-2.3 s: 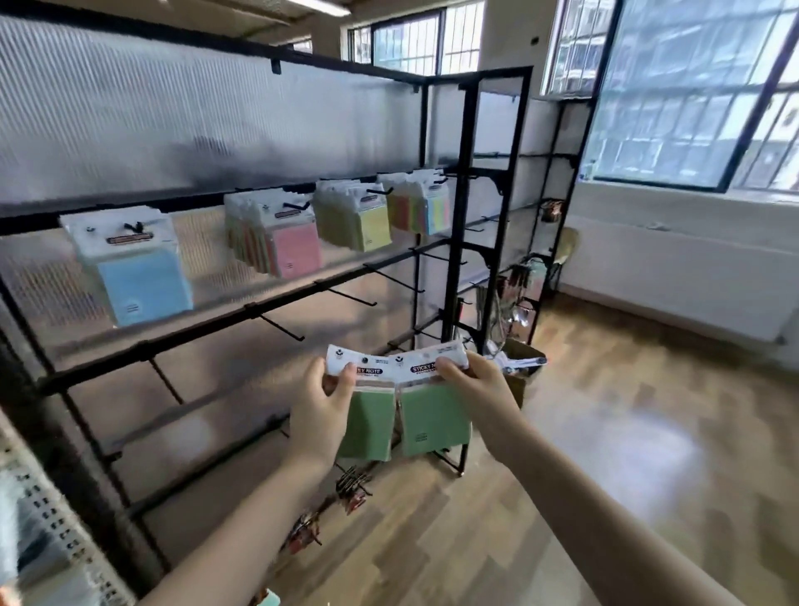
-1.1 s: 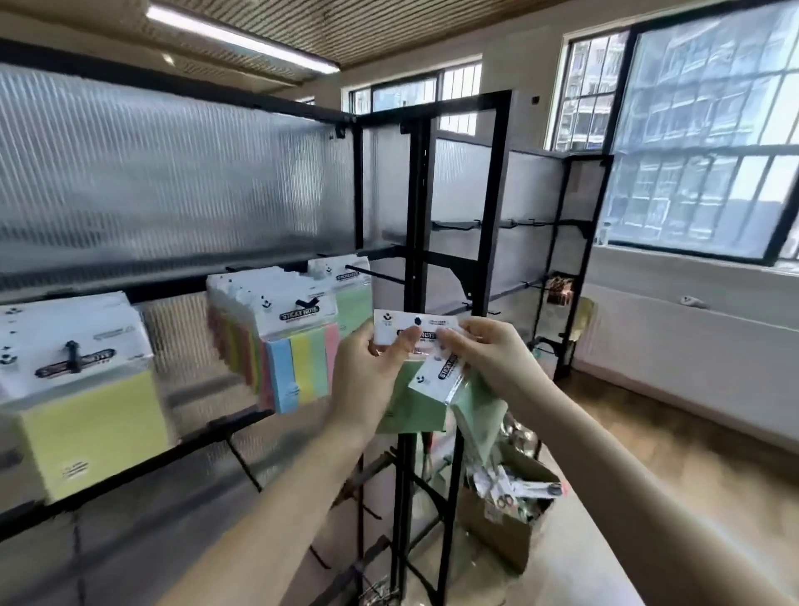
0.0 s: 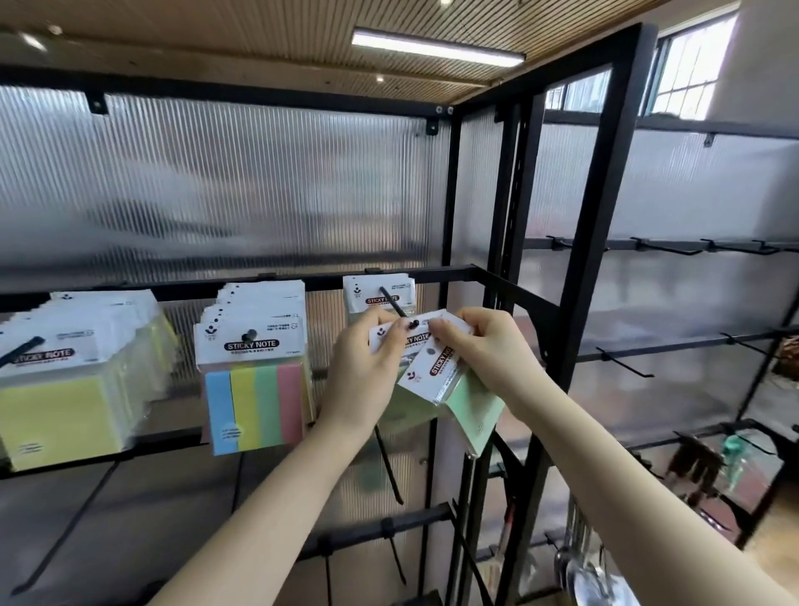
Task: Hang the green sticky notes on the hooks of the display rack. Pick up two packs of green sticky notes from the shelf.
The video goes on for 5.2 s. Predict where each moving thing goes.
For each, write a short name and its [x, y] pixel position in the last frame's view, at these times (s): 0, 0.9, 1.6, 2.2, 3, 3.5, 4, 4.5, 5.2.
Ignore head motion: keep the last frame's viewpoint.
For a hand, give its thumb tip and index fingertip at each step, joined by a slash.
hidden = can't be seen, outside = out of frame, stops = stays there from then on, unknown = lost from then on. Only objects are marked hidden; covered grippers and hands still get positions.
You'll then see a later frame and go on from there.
green sticky note pack: [403, 372] [383, 314] [374, 304] [374, 304] hidden hidden hidden hidden hidden
green sticky note pack: [456, 391] [424, 353] [423, 372] [413, 369] [387, 330] [386, 331] [386, 331] [386, 331] hidden
left hand: [409, 314]/[415, 325] [368, 303]/[347, 293] [418, 334]/[413, 335] [401, 317]/[403, 330] [371, 314]/[344, 316] [375, 437]/[383, 429] outside outside unknown
right hand: [430, 317]/[444, 345] [410, 291]/[424, 299] [429, 303]/[438, 316] [424, 312]/[432, 314] [399, 310]/[417, 313] [414, 425]/[417, 442] [208, 561]/[223, 586] outside unknown

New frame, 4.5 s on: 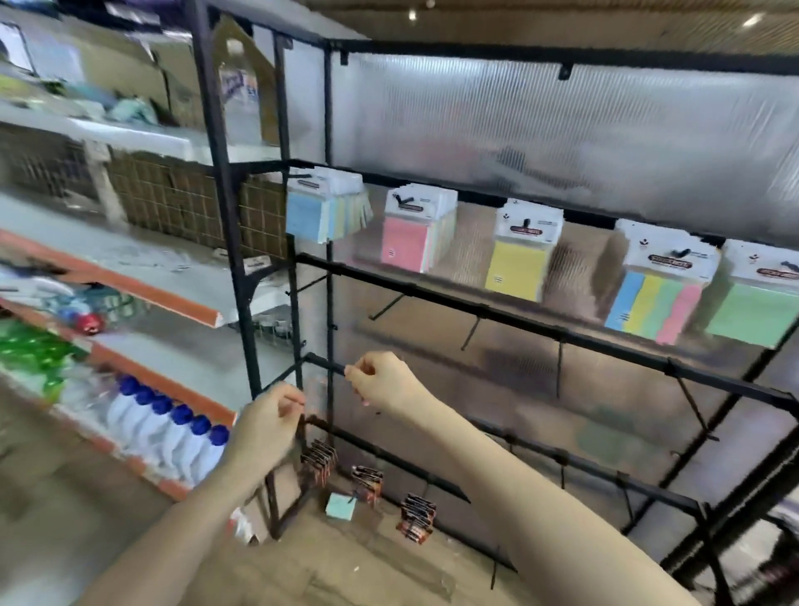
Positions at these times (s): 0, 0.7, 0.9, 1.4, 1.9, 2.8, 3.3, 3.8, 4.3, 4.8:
green sticky note pack: hidden hidden hidden [159, 258] [159, 258] [155, 263] [145, 255] [143, 243] [164, 250] [180, 251]
green sticky note pack: hidden hidden hidden [175, 260] [175, 260] [171, 264] [178, 254] [183, 253] [203, 260] [203, 266]
left hand: [293, 411]/[306, 406] [39, 383]/[49, 372] [38, 346]/[52, 337] [68, 286]/[81, 285] [122, 256]/[135, 253] [141, 267]/[150, 259] [139, 256]/[134, 252] [133, 242]/[135, 236] [164, 238]/[166, 236] [180, 235]/[187, 247]
right hand: [349, 369]/[356, 389] [104, 330]/[123, 347] [104, 296]/[117, 307] [139, 270]/[145, 274] [167, 273]/[179, 259] [165, 271]/[180, 265] [177, 259]/[182, 259] [186, 257]/[186, 251] [207, 252]/[213, 251] [212, 255]/[214, 255]

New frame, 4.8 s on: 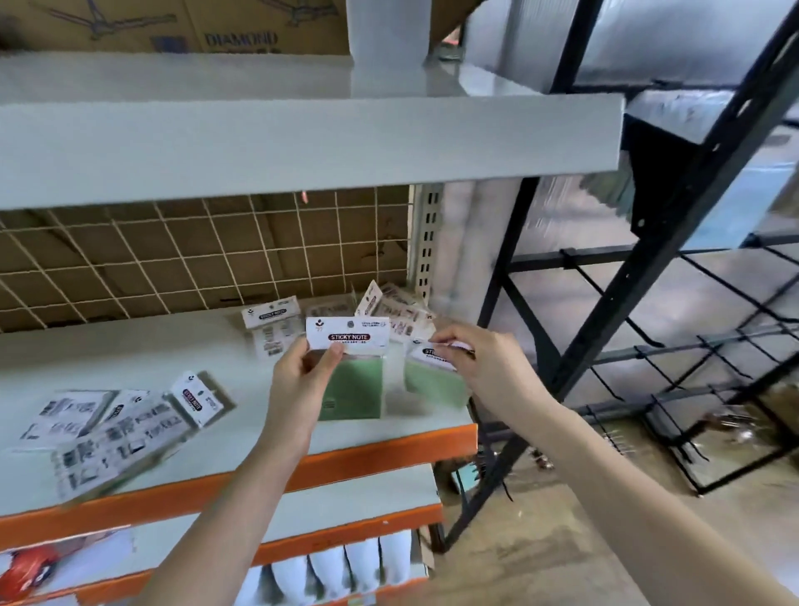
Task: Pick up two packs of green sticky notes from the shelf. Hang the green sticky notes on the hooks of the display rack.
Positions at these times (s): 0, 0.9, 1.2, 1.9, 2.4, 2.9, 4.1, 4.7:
green sticky note pack: [348, 369] outside outside outside outside outside outside outside
green sticky note pack: [438, 372] outside outside outside outside outside outside outside
left hand: [342, 341]/[339, 351] outside outside outside outside outside outside outside
right hand: [438, 344]/[430, 340] outside outside outside outside outside outside outside

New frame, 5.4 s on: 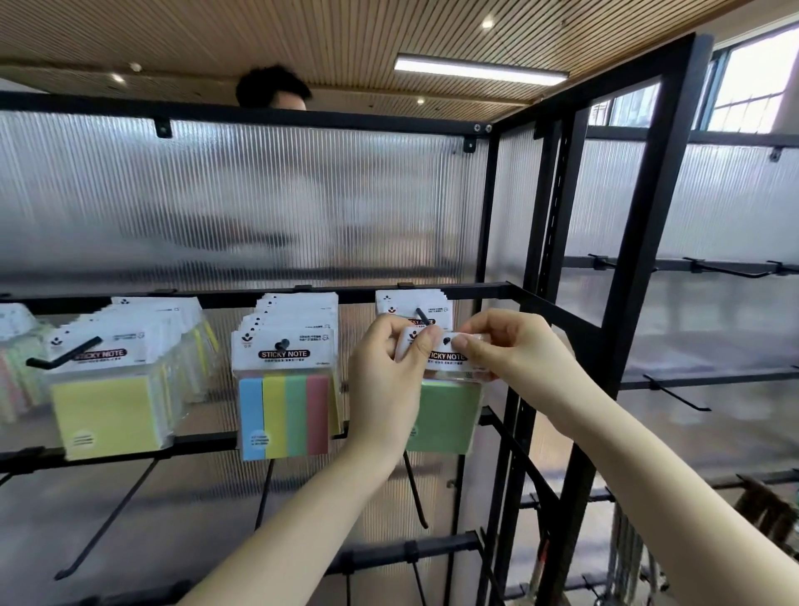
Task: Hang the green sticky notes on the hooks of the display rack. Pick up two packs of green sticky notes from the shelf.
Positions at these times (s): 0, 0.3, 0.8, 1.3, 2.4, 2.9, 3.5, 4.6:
green sticky note pack: [441, 394] [436, 383] [425, 361] [417, 357] hidden hidden hidden hidden
left hand: [436, 324]/[420, 343] [427, 323]/[413, 343] [402, 325]/[380, 309] [399, 372]/[373, 332] outside unknown
right hand: [449, 337]/[452, 341] [443, 331]/[447, 336] [426, 322]/[448, 309] [441, 367]/[453, 379] outside outside outside outside

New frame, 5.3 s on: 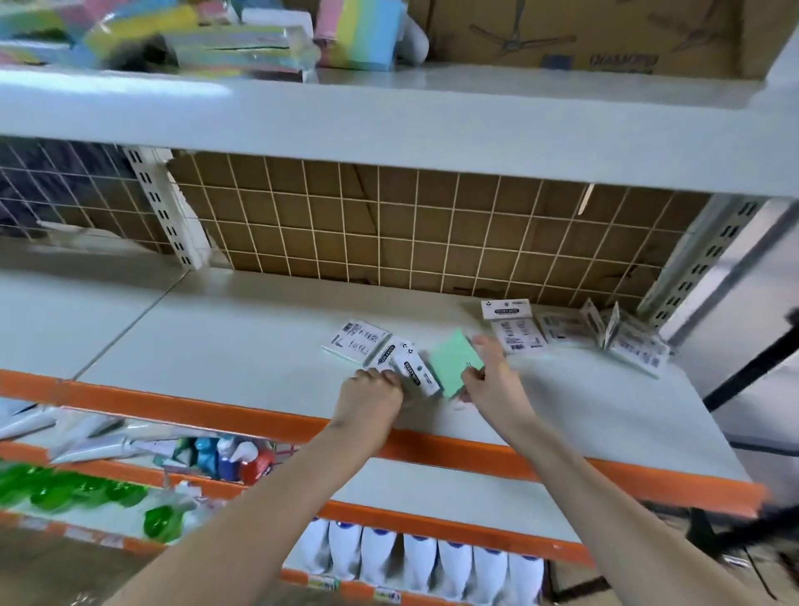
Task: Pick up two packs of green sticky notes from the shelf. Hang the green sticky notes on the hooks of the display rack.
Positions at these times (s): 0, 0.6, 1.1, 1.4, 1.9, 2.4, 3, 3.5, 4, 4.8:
green sticky note pack: [386, 366] [401, 374] [405, 378] [389, 368] [416, 356] [656, 406] outside outside outside outside
green sticky note pack: [446, 366] [494, 367] [480, 399] [485, 410] [523, 396] [791, 461] outside outside outside hidden
left hand: [379, 413]/[369, 388] [380, 371]/[379, 362] [402, 352]/[377, 363] [381, 346]/[377, 335] [418, 329]/[420, 336] [685, 362]/[674, 366] outside outside outside unknown
right hand: [470, 370]/[472, 344] [506, 390]/[510, 370] [478, 384]/[495, 356] [442, 408]/[468, 361] [514, 350]/[516, 345] outside outside outside outside unknown

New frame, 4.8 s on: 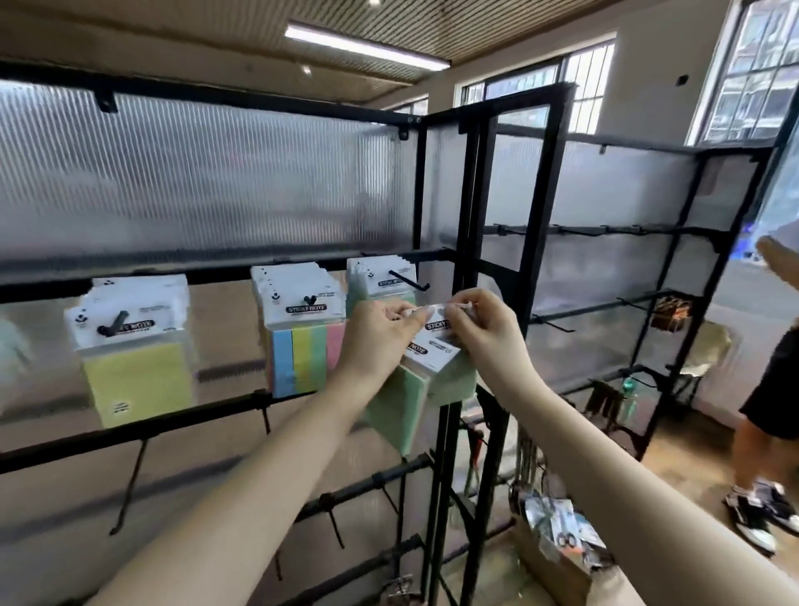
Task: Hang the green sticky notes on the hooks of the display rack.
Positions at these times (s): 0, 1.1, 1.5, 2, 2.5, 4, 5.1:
green sticky note pack: [406, 391] [410, 326] [437, 332] [464, 315] [430, 303] [389, 325] hidden
green sticky note pack: [449, 357] [398, 292] [395, 288] [431, 262] [431, 262] hidden hidden
left hand: [434, 305]/[428, 319] [384, 288]/[364, 288] [400, 293]/[400, 294] [419, 277]/[427, 275] [393, 277]/[396, 278] outside unknown
right hand: [447, 308]/[448, 311] [400, 273]/[409, 273] [407, 271]/[413, 266] [430, 285]/[434, 292] [409, 277]/[418, 270] [103, 588]/[126, 599] unknown

